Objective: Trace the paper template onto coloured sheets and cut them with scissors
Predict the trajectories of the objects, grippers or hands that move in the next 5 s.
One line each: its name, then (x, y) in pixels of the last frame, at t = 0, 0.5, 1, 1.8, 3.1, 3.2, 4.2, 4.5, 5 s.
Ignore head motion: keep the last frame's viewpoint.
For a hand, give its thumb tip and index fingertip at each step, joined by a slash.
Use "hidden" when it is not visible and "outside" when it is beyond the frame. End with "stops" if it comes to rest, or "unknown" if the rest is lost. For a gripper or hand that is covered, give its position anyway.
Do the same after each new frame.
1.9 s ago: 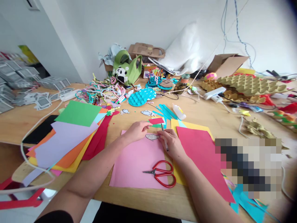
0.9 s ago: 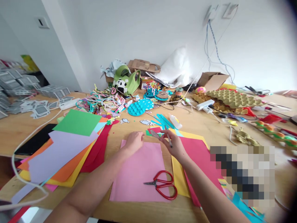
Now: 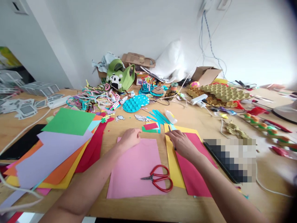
pink paper sheet: (137, 167) (137, 167) (137, 165) (136, 156) (135, 155) (135, 147) (119, 119) (116, 118) (121, 120)
red-handled scissors: (158, 178) (158, 178) (158, 178) (158, 178) (152, 131) (156, 126) (157, 145) (151, 152) (150, 152)
left hand: (138, 136)/(142, 133) (127, 149)/(126, 140) (122, 149)/(121, 139) (124, 146)/(123, 143) (115, 140)/(120, 135) (101, 133)/(116, 131) (108, 136)/(105, 126) (107, 135)/(102, 125) (112, 137)/(108, 125)
right hand: (174, 140)/(165, 135) (172, 138)/(164, 133) (149, 147)/(148, 141) (159, 156)/(161, 155) (148, 133)/(153, 130) (150, 130)/(155, 125) (151, 140)/(152, 145) (143, 147)/(146, 153) (141, 148)/(145, 153)

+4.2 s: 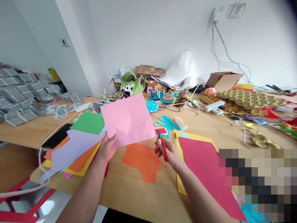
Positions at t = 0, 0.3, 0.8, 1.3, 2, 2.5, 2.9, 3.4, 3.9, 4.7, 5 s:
pink paper sheet: (129, 120) (126, 119) (130, 122) (130, 122) (131, 123) (133, 124) (135, 125) (135, 126) (135, 126) (133, 130) (130, 127)
red-handled scissors: (163, 147) (157, 153) stops
left hand: (118, 134)/(117, 127) (118, 133)/(115, 125) (122, 136)/(119, 126) (122, 136)/(120, 126) (123, 137)/(121, 128) (125, 138)/(123, 129) (126, 138)/(124, 130) (127, 139)/(126, 131) (127, 139)/(126, 132) (123, 138)/(125, 133) (123, 137)/(124, 133)
right hand: (156, 141)/(158, 147) (149, 147)/(152, 154) (147, 148)/(151, 155) (147, 147)/(152, 154) (147, 148)/(152, 155) (147, 148)/(152, 154) (147, 148)/(153, 154) (146, 149)/(153, 154) (147, 150)/(154, 154) (145, 151)/(154, 156) (148, 149)/(154, 156)

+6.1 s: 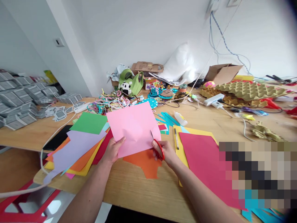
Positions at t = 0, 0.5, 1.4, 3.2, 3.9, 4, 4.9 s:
pink paper sheet: (134, 129) (134, 130) (135, 131) (132, 132) (135, 137) stops
red-handled scissors: (157, 147) (157, 148) (159, 147) (180, 146) (176, 143) stops
left hand: (127, 138)/(127, 133) (126, 138)/(127, 133) (128, 138)/(129, 134) (121, 138)/(121, 133) (123, 141)/(125, 136) stops
right hand: (149, 143)/(155, 155) (149, 143)/(152, 152) (151, 140)/(155, 156) (173, 150)/(181, 148) (169, 151)/(182, 148) stops

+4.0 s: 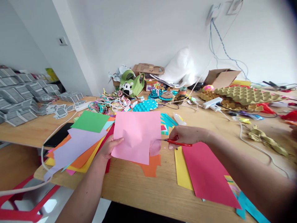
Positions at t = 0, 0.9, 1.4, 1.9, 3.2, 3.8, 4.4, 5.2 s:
pink paper sheet: (136, 136) (137, 137) (137, 137) (137, 137) (138, 138) (135, 135) (128, 127) (123, 125)
red-handled scissors: (175, 142) (174, 144) (172, 144) (172, 144) (170, 146) (175, 147) (163, 194) (163, 190)
small pink paper rectangle: hidden hidden hidden hidden (157, 150) (159, 156) (159, 156) (153, 159)
left hand: (124, 139)/(126, 135) (125, 139)/(127, 135) (125, 139)/(127, 135) (125, 140)/(128, 136) (127, 141)/(130, 138) (124, 138)/(125, 133) (121, 134)/(120, 129) (118, 132)/(117, 126)
right hand: (168, 149)/(181, 147) (167, 151)/(181, 146) (165, 150)/(179, 147) (165, 150)/(178, 149) (163, 151)/(177, 150) (167, 152)/(180, 153) (164, 198)/(161, 182) (158, 159)/(153, 157)

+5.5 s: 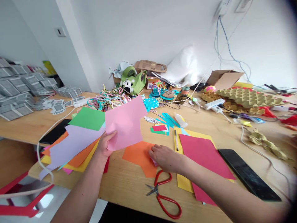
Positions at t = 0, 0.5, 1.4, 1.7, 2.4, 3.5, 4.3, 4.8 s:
pink paper sheet: (124, 125) (124, 125) (125, 125) (124, 125) (138, 122) (214, 168) stops
red-handled scissors: (163, 193) (163, 193) (163, 193) (163, 193) (163, 193) (163, 193) (163, 194) (171, 144)
small pink paper rectangle: (154, 159) (154, 156) (157, 127) (162, 128) stops
left hand: (118, 131)/(118, 126) (119, 131)/(118, 126) (119, 132)/(119, 126) (120, 131)/(119, 126) (120, 131)/(122, 125) (135, 149)/(137, 139) (134, 147)/(132, 134) (135, 147)/(133, 136)
right hand: (158, 163)/(152, 157) (160, 160)/(154, 159) (162, 126)/(163, 126) (161, 122)/(164, 121) (151, 128)/(153, 132) (188, 161)/(186, 152) (168, 194)/(164, 193) (171, 146)/(171, 147)

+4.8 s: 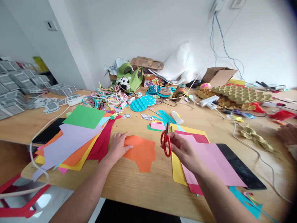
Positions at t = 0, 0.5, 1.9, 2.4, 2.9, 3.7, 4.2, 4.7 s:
red-handled scissors: (166, 141) (168, 138) (169, 145) (170, 149) (172, 153) (167, 143) stops
orange paper sheet with cutouts: (141, 152) (139, 149) (144, 144) (142, 144) (143, 145) (147, 135) stops
left hand: (132, 145)/(130, 133) (130, 142)/(131, 133) (132, 142)/(131, 129) (133, 143)/(134, 136) (138, 144)/(142, 140) (145, 134)/(147, 133) (145, 135)/(148, 135) (142, 132)/(144, 132)
right hand: (167, 142)/(166, 143) (160, 136)/(165, 138) (162, 138)/(167, 139) unknown

